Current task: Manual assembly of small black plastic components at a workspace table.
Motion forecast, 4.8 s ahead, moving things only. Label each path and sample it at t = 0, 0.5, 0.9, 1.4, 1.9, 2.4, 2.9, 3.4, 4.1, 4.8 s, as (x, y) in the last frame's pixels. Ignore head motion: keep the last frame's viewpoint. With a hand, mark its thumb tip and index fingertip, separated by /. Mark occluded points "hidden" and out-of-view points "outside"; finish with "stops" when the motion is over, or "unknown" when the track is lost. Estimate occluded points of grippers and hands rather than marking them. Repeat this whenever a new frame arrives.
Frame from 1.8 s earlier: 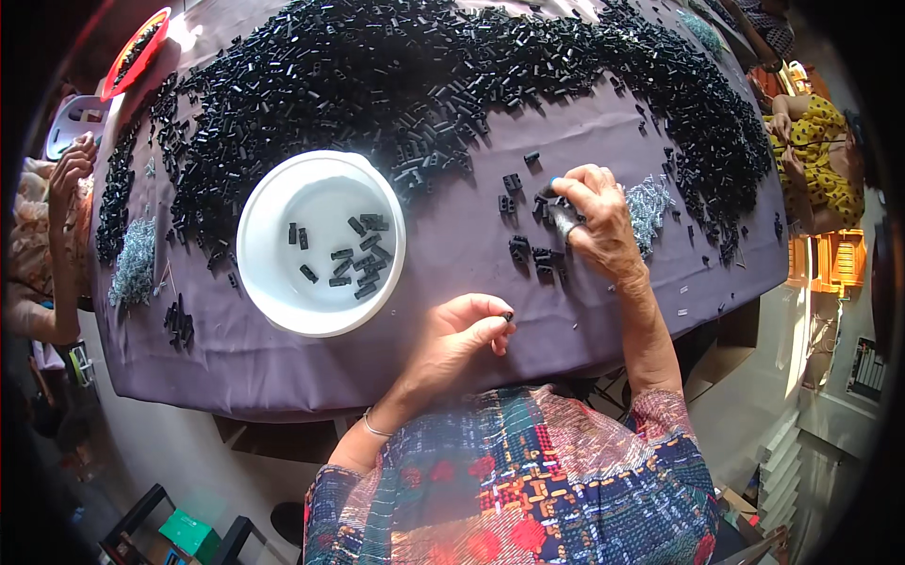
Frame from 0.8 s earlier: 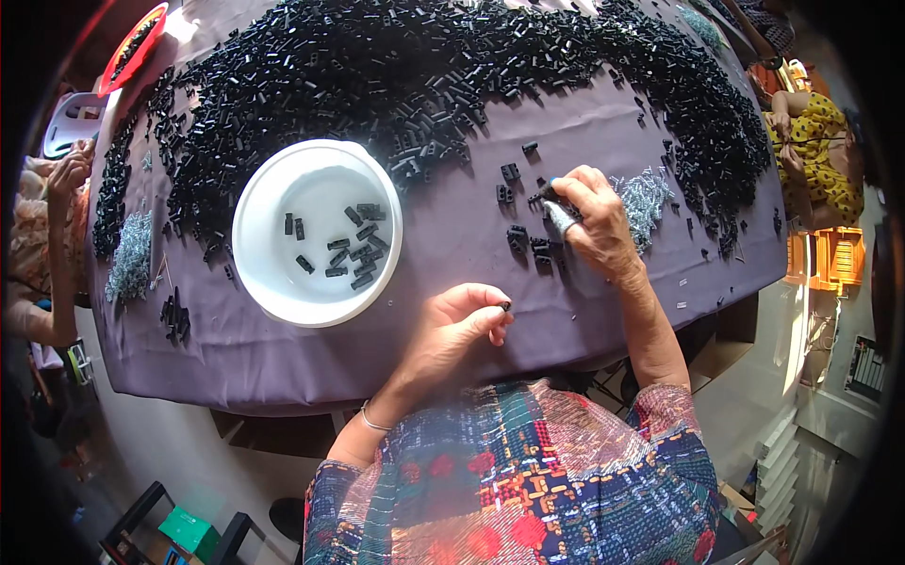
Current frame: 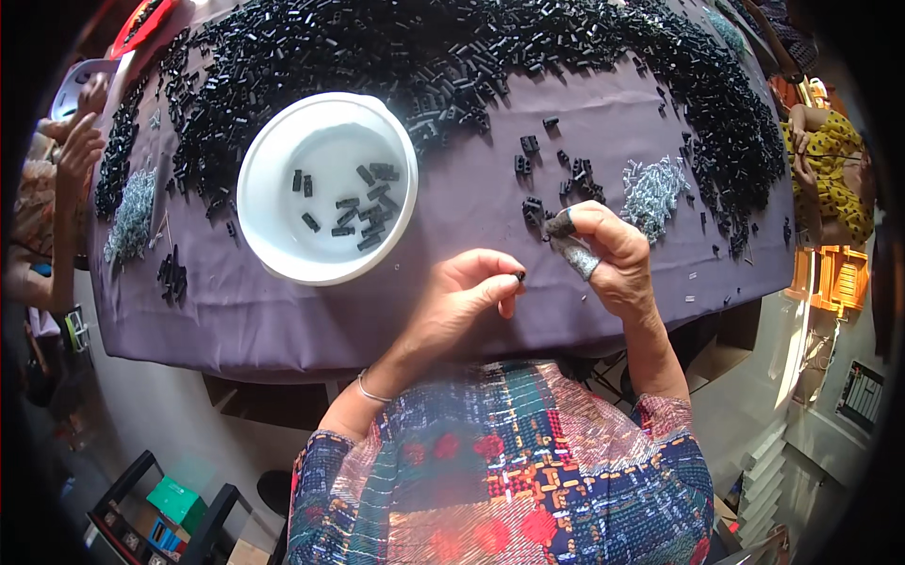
small black plastic insert: (544, 234) (537, 274) (532, 283) (523, 285) hidden hidden hidden hidden hidden hidden
left hand: (512, 283)/(516, 273) (513, 287)/(514, 273) (515, 293)/(517, 280) (513, 289)/(514, 284) (514, 288)/(514, 284) (513, 282)/(515, 279) (515, 285)/(518, 280) (510, 274)/(513, 272) (502, 259)/(506, 257) (502, 264)/(509, 272)
right hand: (559, 248)/(556, 225) (558, 282)/(559, 260) (551, 289)/(551, 275) (545, 292)/(541, 280) (540, 289)/(540, 282) (536, 285)/(541, 271) (537, 284)/(545, 281) (526, 280)/(526, 258) (513, 283)/(524, 235) (501, 288)/(520, 254)

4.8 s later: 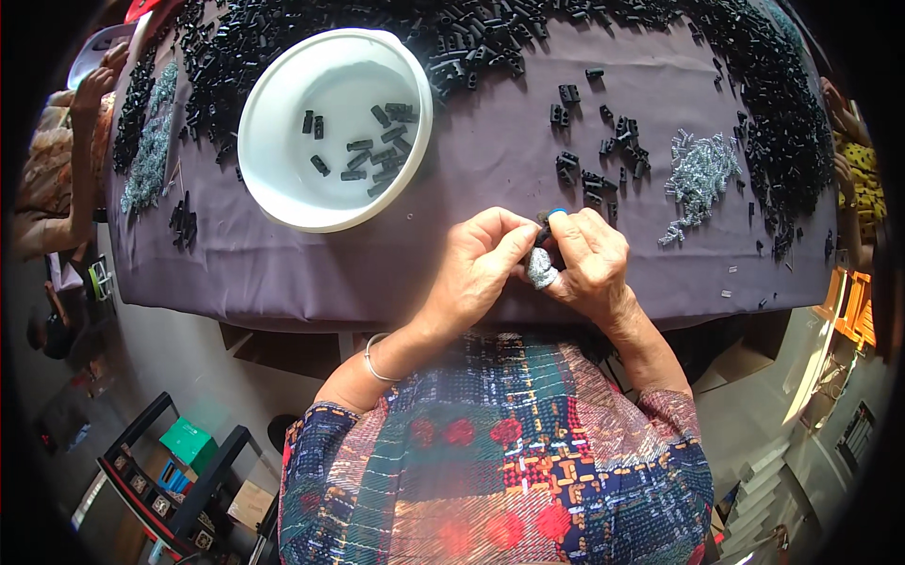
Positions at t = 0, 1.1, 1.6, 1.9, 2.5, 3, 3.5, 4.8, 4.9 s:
black plastic housing: hidden hidden hidden hidden (523, 224) (536, 237) (533, 232) (534, 237) (519, 231)
tiny metal spring: hidden hidden hidden hidden hidden hidden (639, 203) (550, 254) (546, 253)
left hand: (530, 225)/(538, 234) (425, 197)/(418, 178) (531, 175)/(540, 163) (536, 175)/(541, 160) (510, 234)/(513, 221) (524, 248)/(527, 233) (519, 242)/(523, 230) (530, 246)/(528, 230) (510, 237)/(509, 223)
right hand: (527, 251)/(552, 216) (584, 197)/(588, 177) (673, 222)/(682, 199) (667, 259)/(678, 248) (667, 241)/(682, 227) (647, 208)/(659, 197) (644, 221)/(657, 211) (564, 269)/(573, 251) (560, 266)/(568, 250)

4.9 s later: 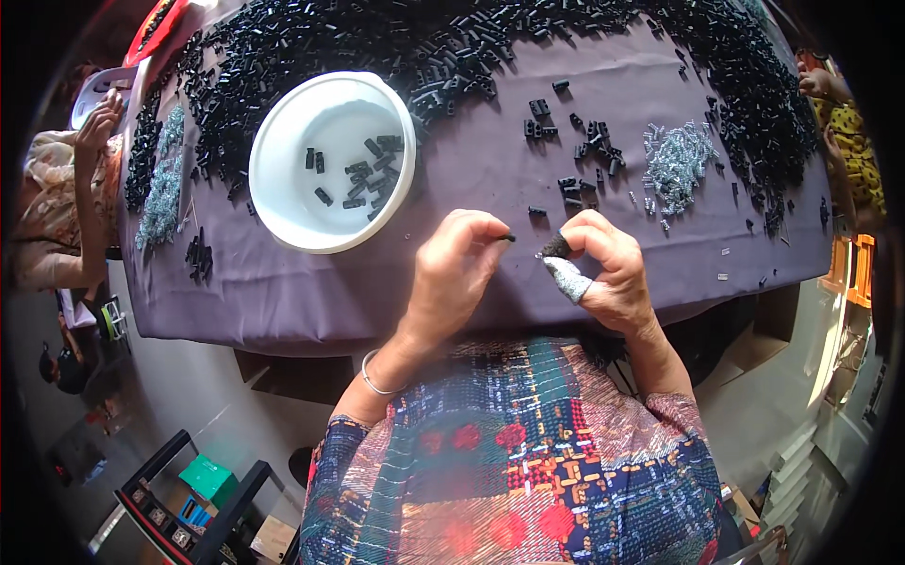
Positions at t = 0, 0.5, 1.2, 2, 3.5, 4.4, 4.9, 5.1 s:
black plastic housing: (509, 239) (503, 226) (529, 261) (526, 251) (531, 269) (533, 261) (533, 251) (537, 258)
small black plastic insert: hidden hidden hidden hidden hidden (554, 183) (556, 239) (549, 257)
tiny metal spring: (537, 256) (555, 245) (539, 264) hidden hidden hidden hidden hidden
left hand: (502, 245)/(499, 232) (498, 238)/(494, 222) (521, 273)/(521, 250) (519, 261)/(522, 254) (523, 274)/(527, 268) (527, 267)/(532, 262) (525, 260)/(530, 252) (531, 267)/(535, 258)
right hand: (552, 267)/(557, 251) (567, 258)/(578, 239) (559, 278)/(555, 247) (589, 162)/(590, 140) (609, 197)/(614, 174) (567, 203)/(570, 176) (583, 254)/(574, 227) (579, 268)/(570, 243)

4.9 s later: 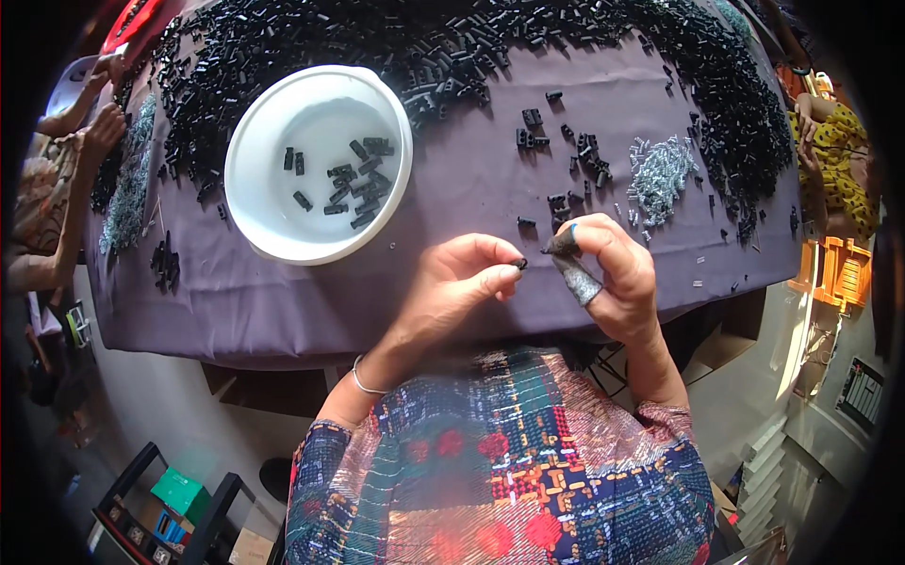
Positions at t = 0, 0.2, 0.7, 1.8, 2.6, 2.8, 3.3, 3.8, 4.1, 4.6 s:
black plastic housing: (520, 263) (526, 271) (529, 283) (521, 253) (520, 256) (518, 258) (517, 262) hidden hidden hidden
small black plastic insert: (544, 251) (539, 270) (536, 283) hidden hidden hidden hidden hidden hidden hidden
left hand: (513, 273)/(517, 264) (521, 280)/(523, 270) (524, 290)/(523, 280) (513, 265)/(516, 257) (508, 255)/(510, 254) (507, 257)/(507, 257) (507, 260)/(508, 262) (469, 296)/(462, 282) (337, 192)/(332, 164) (508, 227)/(511, 220)
right hand: (569, 266)/(564, 240) (567, 281)/(562, 257) (554, 294)/(556, 276) (523, 289)/(540, 238) (523, 282)/(534, 236) (516, 282)/(526, 241) (516, 273)/(527, 249) (513, 310)/(535, 274) (579, 246)/(587, 224) (630, 240)/(643, 227)

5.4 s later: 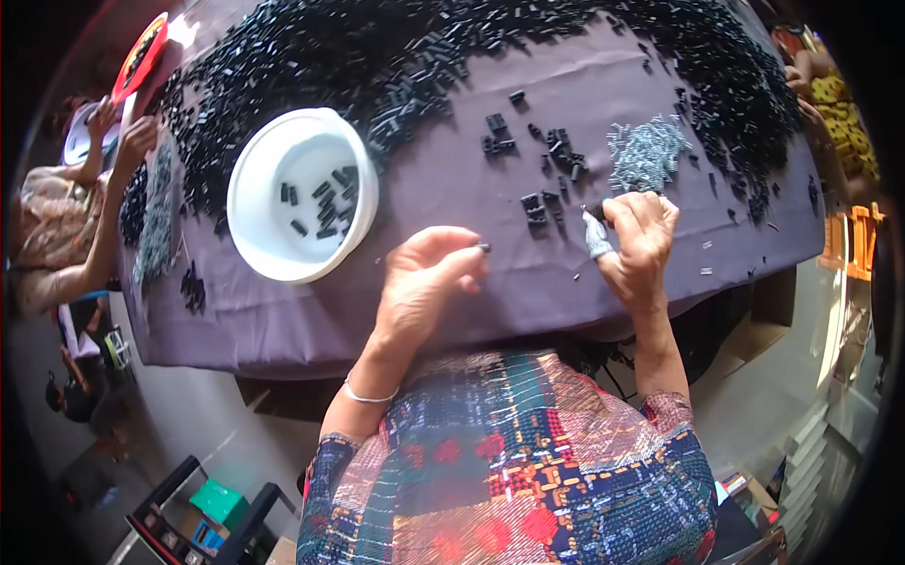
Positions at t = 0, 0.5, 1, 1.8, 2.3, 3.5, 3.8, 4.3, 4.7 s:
black plastic housing: (484, 247) (496, 264) (484, 266) (492, 271) (503, 268) (511, 284) (510, 288) (505, 282) (502, 255)
left hand: (473, 252)/(473, 238) (489, 270)/(488, 255) (472, 268)/(475, 260) (484, 276)/(481, 270) (489, 271)/(493, 264) (504, 291)/(501, 280) (503, 294)/(501, 285) (502, 291)/(498, 283) (491, 266)/(486, 258)
right hand: (590, 228)/(601, 209) (525, 272)/(521, 250) (587, 234)/(591, 209) (563, 191)/(573, 180) (531, 276)/(526, 250) (547, 286)/(533, 269) (538, 289)/(526, 270) (528, 284)/(522, 268) (518, 285)/(521, 220)

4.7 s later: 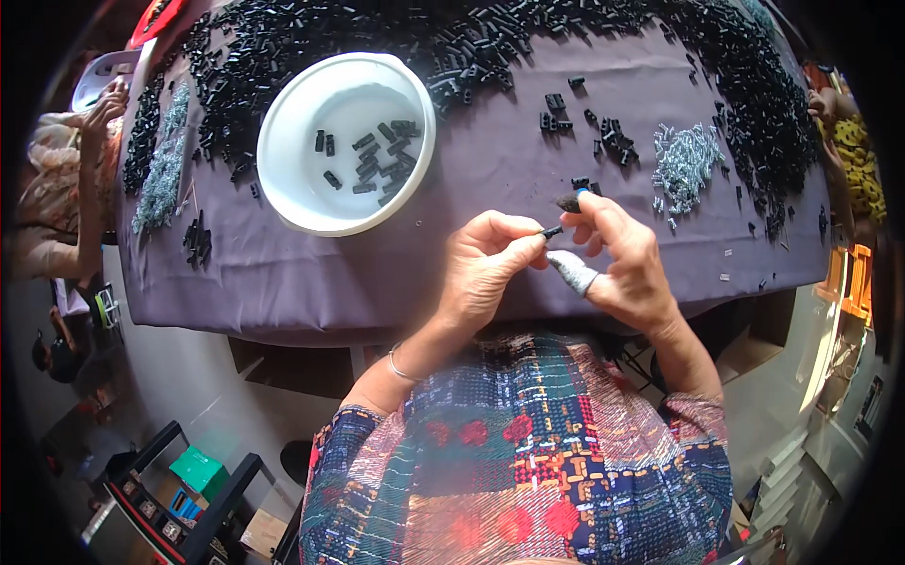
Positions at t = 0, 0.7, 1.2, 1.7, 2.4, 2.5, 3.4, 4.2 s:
left hand: (537, 242)/(533, 233) (529, 228)/(533, 223) (543, 235)/(546, 235) (543, 237)/(544, 239) (524, 223)/(534, 229) (520, 229)/(531, 236) (425, 199)/(417, 170) (481, 145)/(478, 127)
right hand: (562, 265)/(573, 200) (552, 258)/(561, 204) (546, 269)/(555, 213) (541, 264)/(553, 221) (542, 253)/(565, 234) (542, 258)/(560, 244) (563, 204)/(566, 177) (669, 215)/(678, 196)

